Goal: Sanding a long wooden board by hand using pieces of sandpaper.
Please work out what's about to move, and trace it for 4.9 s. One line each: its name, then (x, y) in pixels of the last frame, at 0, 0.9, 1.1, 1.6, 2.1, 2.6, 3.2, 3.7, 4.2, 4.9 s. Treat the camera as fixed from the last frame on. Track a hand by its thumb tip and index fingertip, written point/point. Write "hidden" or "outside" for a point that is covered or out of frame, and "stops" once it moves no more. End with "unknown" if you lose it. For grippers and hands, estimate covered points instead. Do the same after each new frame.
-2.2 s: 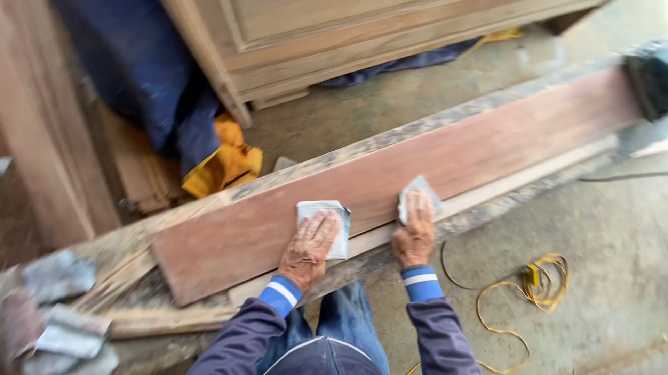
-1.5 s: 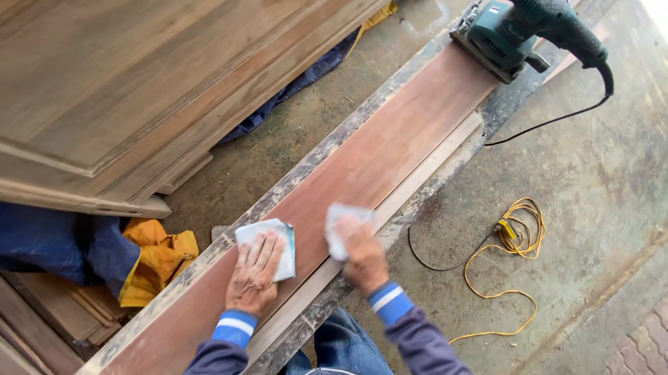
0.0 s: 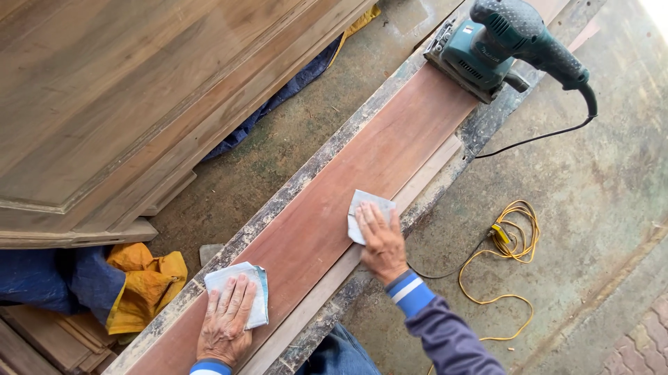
folded blue-grey sandpaper with dark edge: (238, 293) (239, 297) (243, 294) (230, 296) (192, 303) (189, 346) outside outside outside outside
small white sandpaper piece: (371, 216) (377, 158) (263, 237) (362, 168) (396, 107) (378, 121) (184, 338) (171, 344) outside outside
left hand: (245, 315)/(251, 284) (248, 315)/(250, 285) (246, 314)/(252, 283) (237, 318)/(240, 285) (223, 312)/(201, 286) (222, 337)/(183, 334) outside outside outside outside
right hand: (371, 223)/(364, 203) (365, 174)/(362, 166) (279, 251)/(253, 225) (349, 184)/(348, 168) (391, 126)/(383, 107) (393, 155)/(371, 127) (217, 347)/(173, 359) (204, 345)/(164, 363) outside outside

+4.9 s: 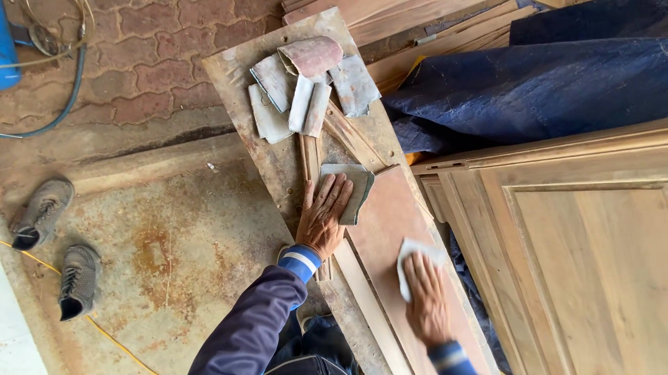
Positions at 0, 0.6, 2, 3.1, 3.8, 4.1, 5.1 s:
small white sandpaper piece: (420, 266) (408, 271) (373, 243) (384, 250) (390, 205) (425, 242) (403, 198)
left hand: (345, 211)/(348, 181) (344, 213)/(348, 184) (336, 212)/(339, 183) (334, 206)/(331, 181) (339, 215)/(351, 187) stops
right hand: (417, 290)/(407, 258) (401, 296)/(396, 264) (363, 267)/(359, 235) (381, 268)/(369, 240) (373, 225)/(377, 199) (410, 261)/(413, 232) (393, 217)/(392, 187)

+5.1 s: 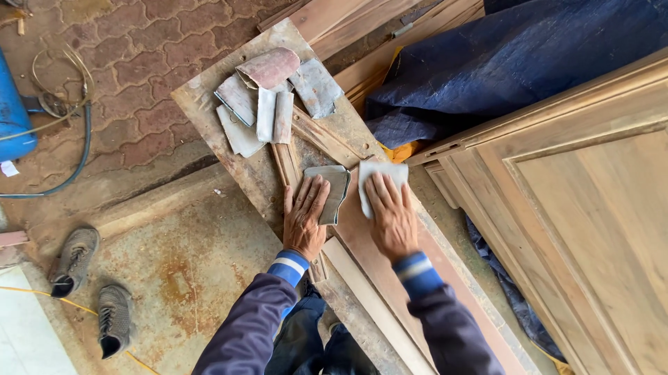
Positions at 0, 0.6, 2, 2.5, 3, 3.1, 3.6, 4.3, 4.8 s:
folded blue-grey sandpaper with dark edge: (327, 192) (326, 190) (403, 240) (370, 198) (365, 230) (350, 220) (396, 286) (392, 289) (422, 325)
small white sandpaper piece: (382, 186) (378, 204) outside outside outside outside outside outside outside
left hand: (326, 208)/(325, 181) (323, 205)/(324, 179) (415, 269)/(410, 231) (390, 218)/(379, 189) (392, 251)/(385, 220) (374, 238)/(364, 210) (423, 305)/(378, 263) (411, 312)/(405, 284) (434, 348)/(429, 318)
right hand: (376, 207)/(369, 178) (369, 226)/(364, 197) outside unknown

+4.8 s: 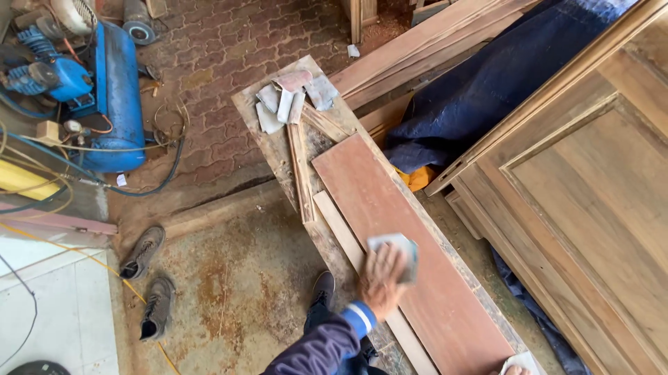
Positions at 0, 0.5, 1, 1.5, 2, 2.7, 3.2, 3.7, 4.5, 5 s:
folded blue-grey sandpaper with dark edge: (394, 256) (341, 176) (345, 139) (350, 139) (351, 139) (350, 137) (419, 247) (489, 362) (397, 184) (400, 183)
small white sandpaper piece: (505, 373) outside (395, 249) (438, 275) (469, 316) outside outside outside (512, 374) (430, 252)
left hand: (406, 281)/(399, 248) (356, 200)/(348, 172) (355, 164)/(351, 137) (356, 162)/(355, 136) (357, 162)/(357, 135) (356, 162)/(356, 135) (402, 276)/(430, 256) outside/(500, 364) (402, 212)/(403, 185) (404, 213)/(404, 185)

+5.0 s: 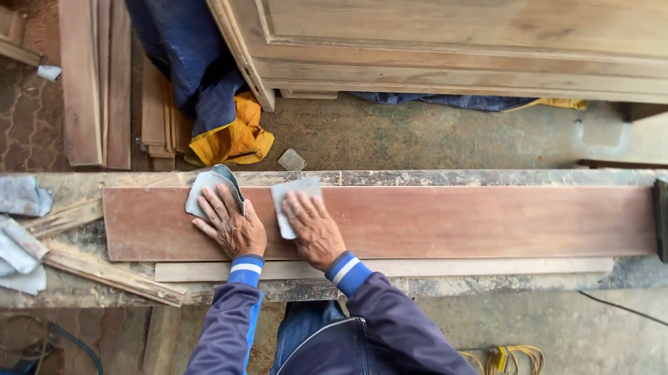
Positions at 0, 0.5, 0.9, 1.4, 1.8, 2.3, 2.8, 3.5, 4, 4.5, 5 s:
folded blue-grey sandpaper with dark edge: (215, 191) (383, 198) (249, 209) (265, 228) (368, 239) (442, 239) (439, 235) (446, 233) (452, 224) (183, 207) (168, 215)
small white sandpaper piece: (296, 204) (506, 226) (350, 245) (385, 251) (464, 254) (579, 233) (633, 206) (621, 231) (516, 240) (543, 236) (348, 198)
left hand: (250, 202)/(220, 187) (387, 229)/(392, 194) (257, 234)/(265, 211) (261, 253)/(277, 227) (352, 261)/(380, 242) (429, 256)/(452, 240) (429, 257)/(450, 237) (437, 256)/(459, 234) (442, 251)/(464, 227) (222, 218)/(198, 199) (202, 214)/(170, 206)
right hand: (309, 238)/(296, 198) (479, 234)/(497, 219) (353, 278)/(340, 241) (376, 276)/(379, 241) (450, 272)/(459, 243) (554, 245)/(563, 222) (600, 223)/(614, 198) (590, 236)/(602, 222) (502, 265)/(510, 232) (511, 234)/(528, 225) (361, 218)/(334, 202)

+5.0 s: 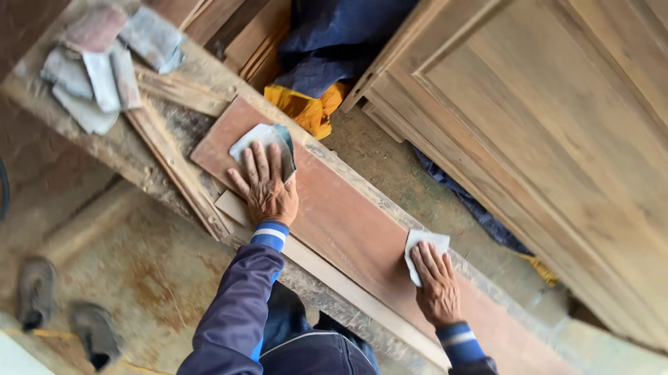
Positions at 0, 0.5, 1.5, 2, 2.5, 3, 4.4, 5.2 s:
small white sandpaper piece: (426, 254) (376, 204) (352, 190) (375, 205) (369, 204) (345, 182) (403, 254) (413, 288)
right hand: (423, 277)/(413, 250) (388, 225)/(365, 202) (357, 215)/(338, 189) (380, 228)/(363, 205) (377, 228)/(356, 203) (353, 206)/(332, 181) (396, 280)/(393, 251) (402, 308)/(398, 279)

